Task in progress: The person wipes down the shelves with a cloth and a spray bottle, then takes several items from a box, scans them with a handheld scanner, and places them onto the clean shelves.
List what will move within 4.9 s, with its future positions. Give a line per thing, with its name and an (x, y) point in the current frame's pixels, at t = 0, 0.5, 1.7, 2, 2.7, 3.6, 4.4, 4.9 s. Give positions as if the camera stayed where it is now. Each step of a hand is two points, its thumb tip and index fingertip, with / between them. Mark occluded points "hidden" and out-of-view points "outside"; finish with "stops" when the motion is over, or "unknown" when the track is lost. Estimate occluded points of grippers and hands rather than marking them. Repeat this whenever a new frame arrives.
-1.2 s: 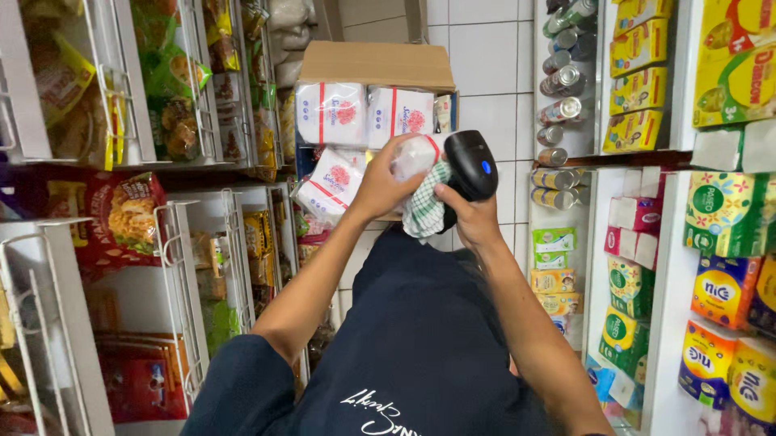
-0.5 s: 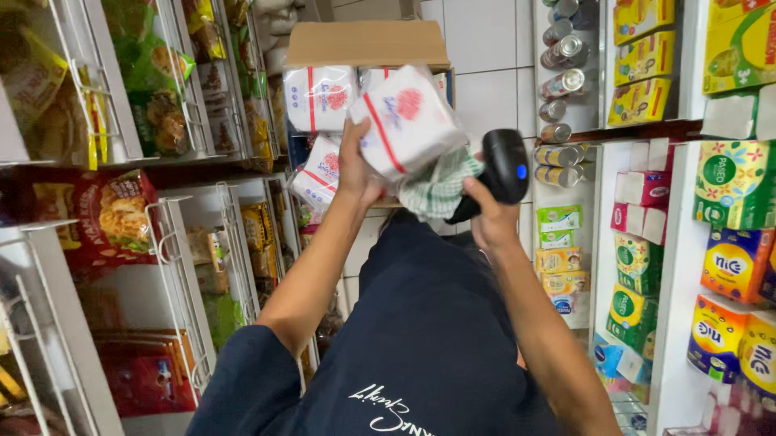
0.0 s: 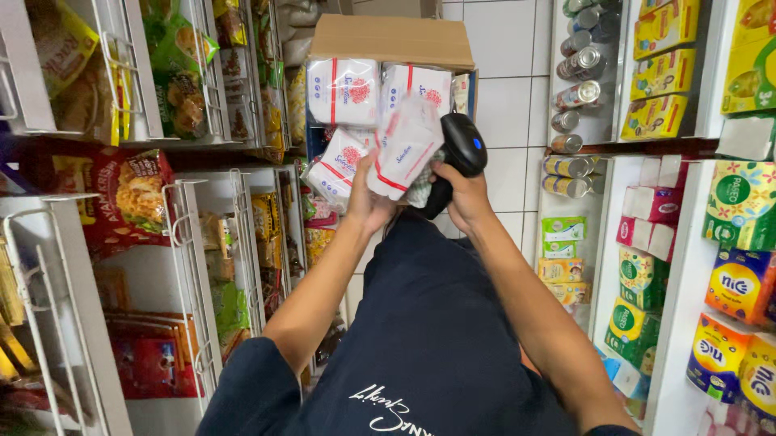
white Selection facial cotton pack: (405, 148) (436, 162) (561, 146) (576, 154) (691, 259) hidden hidden hidden
black handheld barcode scanner: (461, 147) (506, 155) (540, 239) (548, 254) (693, 319) outside hidden hidden
green and white checkered cloth: (421, 188) (391, 176) (391, 176) (391, 176) (391, 176) hidden hidden hidden
left hand: (372, 151)/(399, 143) (416, 175)/(448, 190) (525, 199)/(537, 136) (537, 205)/(557, 147) (604, 288)/(674, 254) outside unknown
right hand: (435, 163)/(440, 144) (474, 171)/(482, 150) (513, 244)/(513, 242) (520, 258)/(521, 253) (640, 287)/(670, 294) outside unknown

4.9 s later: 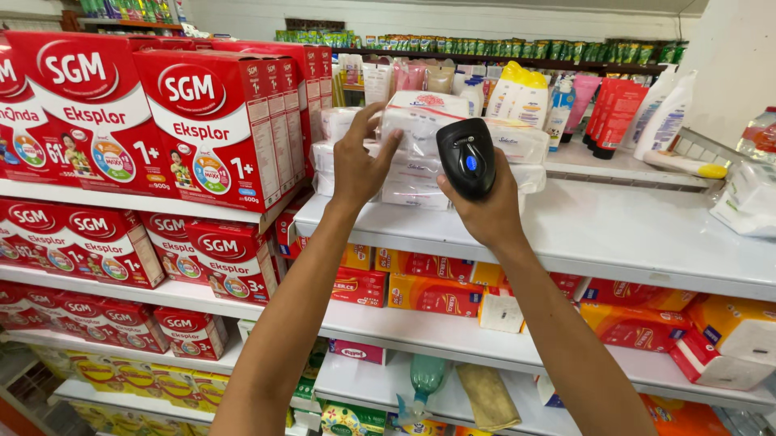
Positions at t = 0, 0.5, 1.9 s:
white Selection facial cotton pack: (424, 121) (406, 125) (406, 125)
black handheld barcode scanner: (467, 159) (453, 159) (401, 188)
left hand: (400, 133)/(383, 104) (367, 141)/(369, 113) (348, 140)/(341, 113)
right hand: (441, 179)/(465, 152) (430, 177)/(457, 138) (414, 205)/(415, 153)

